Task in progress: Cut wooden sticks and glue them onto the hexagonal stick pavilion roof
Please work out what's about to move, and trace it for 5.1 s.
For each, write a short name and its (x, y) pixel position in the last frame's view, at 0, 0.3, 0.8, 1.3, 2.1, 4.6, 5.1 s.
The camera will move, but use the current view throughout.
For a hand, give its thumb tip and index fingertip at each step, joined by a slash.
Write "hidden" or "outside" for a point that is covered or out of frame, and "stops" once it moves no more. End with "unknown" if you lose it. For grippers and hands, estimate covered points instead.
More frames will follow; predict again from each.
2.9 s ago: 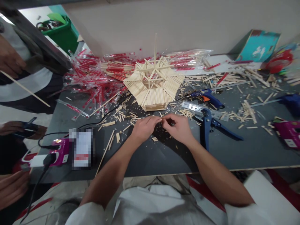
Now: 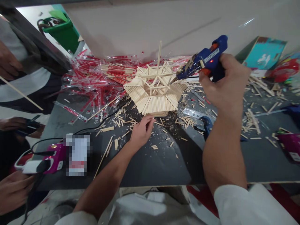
blue hot glue gun with orange trigger: (207, 60) (204, 61) (204, 62) (203, 62) (210, 93) (208, 90) hidden
left hand: (154, 122)/(153, 117) (154, 123)/(154, 118) (155, 123)/(154, 118) (155, 124)/(154, 118) (156, 123)/(156, 122) (167, 131)/(164, 132) (163, 129)/(161, 129)
right hand: (203, 77)/(206, 71) (201, 77)/(205, 73) (201, 77)/(203, 72) (200, 76)/(203, 72) (206, 99)/(215, 102) (204, 95)/(203, 96) unknown

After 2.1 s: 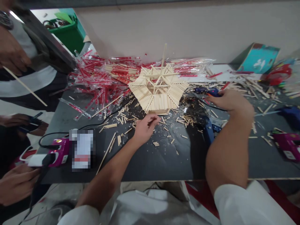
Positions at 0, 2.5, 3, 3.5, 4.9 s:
left hand: (159, 120)/(159, 119) (169, 126)/(167, 127) (166, 124)/(164, 124) (166, 115)/(166, 115) (155, 101)/(155, 101)
right hand: (205, 99)/(214, 102) (204, 95)/(203, 96) unknown

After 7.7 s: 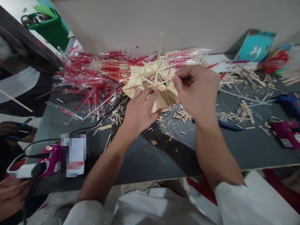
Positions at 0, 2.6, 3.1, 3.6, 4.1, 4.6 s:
right hand: (174, 76)/(174, 80) (201, 59)/(198, 65) (195, 62)/(194, 65) (185, 80)/(184, 78) (184, 81)/(188, 83) (269, 75)/(223, 76)

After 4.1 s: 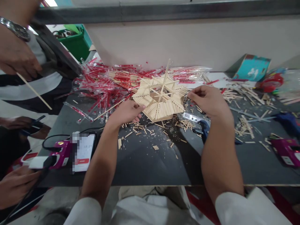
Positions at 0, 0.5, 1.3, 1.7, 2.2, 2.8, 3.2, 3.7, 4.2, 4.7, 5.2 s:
hexagonal wooden stick pavilion: (160, 97) (158, 95) (156, 94) (156, 94) (155, 94) (155, 94) stops
left hand: (146, 108)/(142, 114) (142, 100)/(140, 105) (144, 101)/(139, 100) (154, 111)/(151, 104) (153, 111)/(151, 105) (153, 111)/(151, 105) (161, 106)/(158, 97) (173, 112)/(165, 89) (172, 114)/(167, 90) (170, 114)/(168, 93) (169, 114)/(169, 100)
right hand: (186, 94)/(190, 96) (249, 96)/(217, 93) (172, 90)/(172, 86) (170, 91)/(167, 88) (169, 91)/(165, 89) (168, 96)/(169, 84) (168, 99)/(169, 89) (170, 99)/(168, 91) (172, 91)/(168, 88) (171, 90)/(166, 90) (173, 91)/(168, 87)

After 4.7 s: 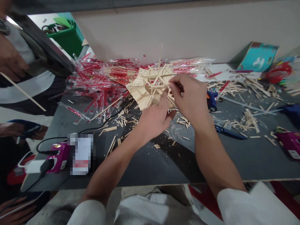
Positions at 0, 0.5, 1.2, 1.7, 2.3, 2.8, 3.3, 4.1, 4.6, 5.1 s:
hexagonal wooden stick pavilion: (155, 87) (155, 87) (157, 91) (156, 89) (156, 89) (157, 87) (155, 89) (154, 93) stops
left hand: (171, 112)/(168, 88) (170, 111)/(169, 96) (129, 93)/(130, 103) (146, 101)/(144, 98) (138, 93)/(135, 84) (131, 81)/(131, 83) (136, 87)/(131, 83) (124, 86)/(122, 88) (146, 123)/(141, 121) (147, 128)/(141, 125)
right hand: (172, 85)/(166, 84) (175, 86)/(169, 82) (183, 85)/(183, 80) (180, 85)/(181, 84) (182, 84)/(182, 88) (175, 88)/(174, 91) unknown

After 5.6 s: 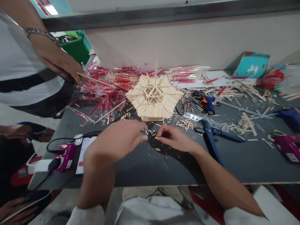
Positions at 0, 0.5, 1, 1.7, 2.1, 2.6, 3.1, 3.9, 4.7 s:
blue-handled cutting pliers: (210, 132) (210, 132) (210, 132) (210, 132) (210, 132) (210, 132) (210, 132) hidden (206, 139)
short wooden stick piece: (157, 137) (166, 130) hidden hidden (139, 107) (139, 115) (150, 132) (151, 134) (164, 130)
left hand: (146, 136)/(144, 133) (160, 137)/(164, 137) (137, 121)/(136, 122) (135, 107)/(133, 108) (139, 109)/(136, 110) (139, 119)/(139, 117) (142, 137)/(142, 141) (147, 139)/(148, 142) (169, 131)/(166, 131)
right hand: (158, 139)/(159, 138) (165, 139)/(168, 135) (165, 137)/(165, 137) (166, 135)/(166, 137) (167, 134)/(166, 135) (166, 132)/(169, 134) (175, 135)/(173, 131) unknown

